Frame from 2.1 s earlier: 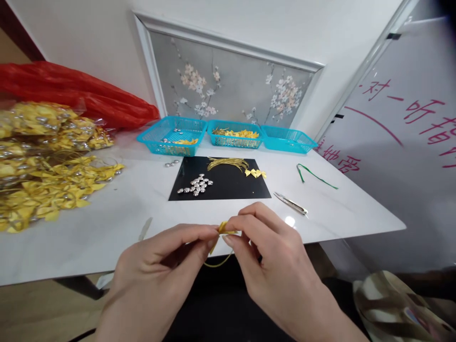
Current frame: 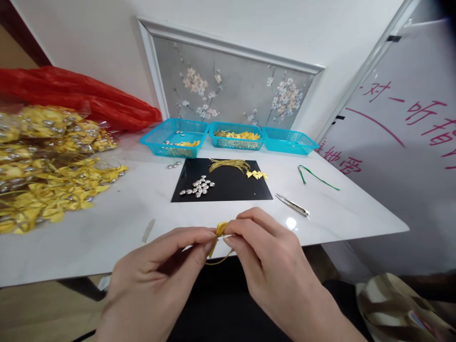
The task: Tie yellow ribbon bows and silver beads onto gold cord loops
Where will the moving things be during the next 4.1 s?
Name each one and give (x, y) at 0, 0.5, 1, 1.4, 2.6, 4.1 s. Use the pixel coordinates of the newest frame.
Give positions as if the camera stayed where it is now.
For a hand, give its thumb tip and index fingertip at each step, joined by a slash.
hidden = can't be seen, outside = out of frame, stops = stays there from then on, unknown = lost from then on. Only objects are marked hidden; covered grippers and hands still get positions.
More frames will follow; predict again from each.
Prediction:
yellow ribbon bow with silver bead and gold cord: (219, 232) (214, 241) (214, 245) (213, 245) (220, 235) (217, 234)
left hand: (207, 240)/(210, 236) (208, 249)/(217, 238) (207, 240)/(219, 237) (219, 248)/(219, 234) (209, 239)/(206, 235) (219, 241)/(204, 242)
right hand: (236, 232)/(221, 240) (234, 233)/(224, 254) (237, 233)/(227, 257) (233, 232)/(227, 253) (235, 228)/(224, 234) (229, 260)/(206, 280)

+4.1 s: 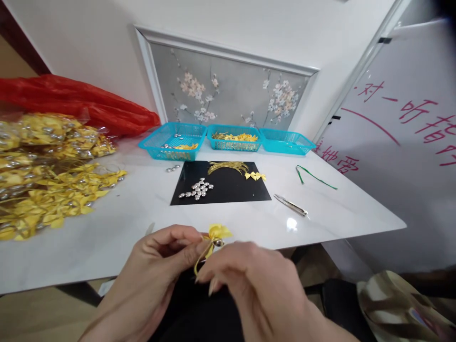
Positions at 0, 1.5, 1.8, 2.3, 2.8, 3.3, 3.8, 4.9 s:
yellow ribbon bow with silver bead and gold cord: (216, 236) (212, 232) (211, 234) (213, 237) (214, 240) (215, 245) (212, 247) (211, 252)
left hand: (217, 243)/(203, 244) (211, 236)/(198, 241) (213, 238)/(199, 242) (214, 241)/(199, 248) (213, 242)/(200, 251) (216, 250)/(201, 253) (213, 253)/(199, 260) (213, 262)/(199, 260)
right hand: (227, 261)/(205, 280) (205, 270)/(185, 286) (244, 241)/(225, 252) (245, 241)/(228, 248) (247, 241)/(229, 248) (240, 239)/(225, 249) (242, 241)/(229, 254) (231, 245)/(219, 257)

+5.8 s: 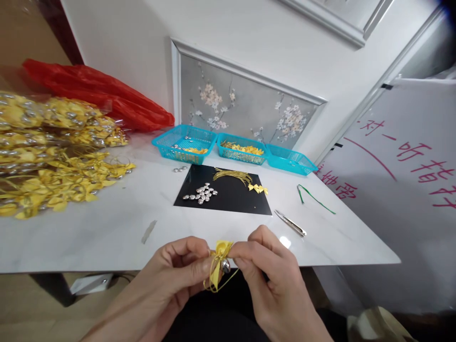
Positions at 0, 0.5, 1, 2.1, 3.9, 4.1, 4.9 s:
yellow ribbon bow with silver bead and gold cord: (220, 256) (220, 258) (221, 259) (215, 246) (218, 238) (213, 238) (218, 239)
left hand: (222, 262)/(209, 259) (223, 264)/(209, 262) (222, 263)/(210, 265) (218, 251)/(200, 253) (218, 243)/(205, 241) (206, 244)/(196, 244) (200, 247)/(199, 241)
right hand: (242, 255)/(219, 257) (246, 251)/(221, 258) (251, 251)/(219, 257) (251, 244)/(241, 229) unknown

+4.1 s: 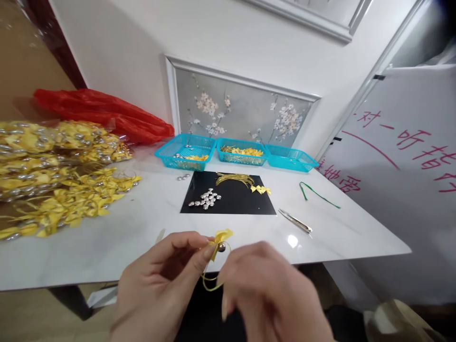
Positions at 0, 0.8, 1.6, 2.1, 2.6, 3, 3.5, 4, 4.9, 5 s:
yellow ribbon bow with silver bead and gold cord: (219, 240) (225, 242) (227, 243) (228, 249) (227, 251) (227, 252) (230, 252) stops
left hand: (214, 247)/(205, 247) (209, 250)/(207, 245) (209, 252)/(206, 246) (215, 251)/(211, 249) (217, 252)/(206, 252) (223, 254)/(210, 253) (230, 256)/(219, 251) (223, 256)/(216, 249) (227, 259)/(219, 247) (227, 259)/(218, 247)
right hand: (232, 263)/(216, 261) (257, 242)/(239, 247) (256, 243)/(240, 249) (255, 242)/(236, 250) (255, 243)/(235, 250) (259, 243)/(237, 250) (261, 241)/(240, 250) (264, 239)/(243, 252) (258, 240)/(239, 247) (260, 240)/(241, 248)

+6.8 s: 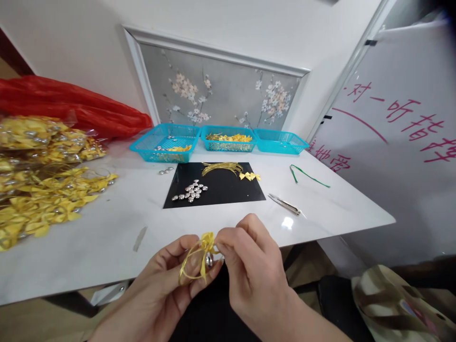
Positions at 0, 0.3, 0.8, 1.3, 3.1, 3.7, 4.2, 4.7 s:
yellow ribbon bow with silver bead and gold cord: (207, 247) (207, 248) (202, 254) (205, 251) (212, 251) (228, 249) (232, 244) (230, 245)
left hand: (208, 258)/(200, 248) (213, 258)/(204, 252) (210, 258)/(195, 259) (205, 256)/(193, 255) (210, 249)/(210, 262) (216, 257)/(217, 248) unknown
right hand: (231, 244)/(215, 253) (231, 245)/(213, 255) (229, 244)/(214, 259) (220, 251)/(208, 268) (238, 235)/(213, 247) (238, 242)/(241, 257) (243, 240)/(248, 257) (240, 239)/(246, 255)

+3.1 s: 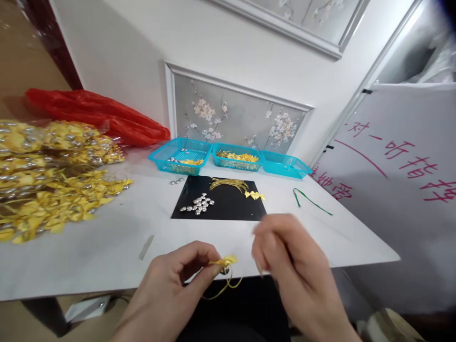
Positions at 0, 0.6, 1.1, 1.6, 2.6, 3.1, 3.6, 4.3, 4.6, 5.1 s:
yellow ribbon bow with silver bead and gold cord: (225, 263) (241, 262) (247, 257) (243, 259) (243, 255) (239, 254) (233, 252) (231, 252) stops
left hand: (225, 260)/(223, 274) (229, 269)/(230, 261) unknown
right hand: (253, 249)/(229, 259) (251, 257)/(254, 272) (255, 256)/(261, 272) (254, 254)/(260, 270) (251, 248)/(250, 261) (261, 266)/(252, 263) (255, 266)/(236, 264) (252, 269)/(236, 273) (252, 267)/(236, 271) (251, 266)/(237, 276)

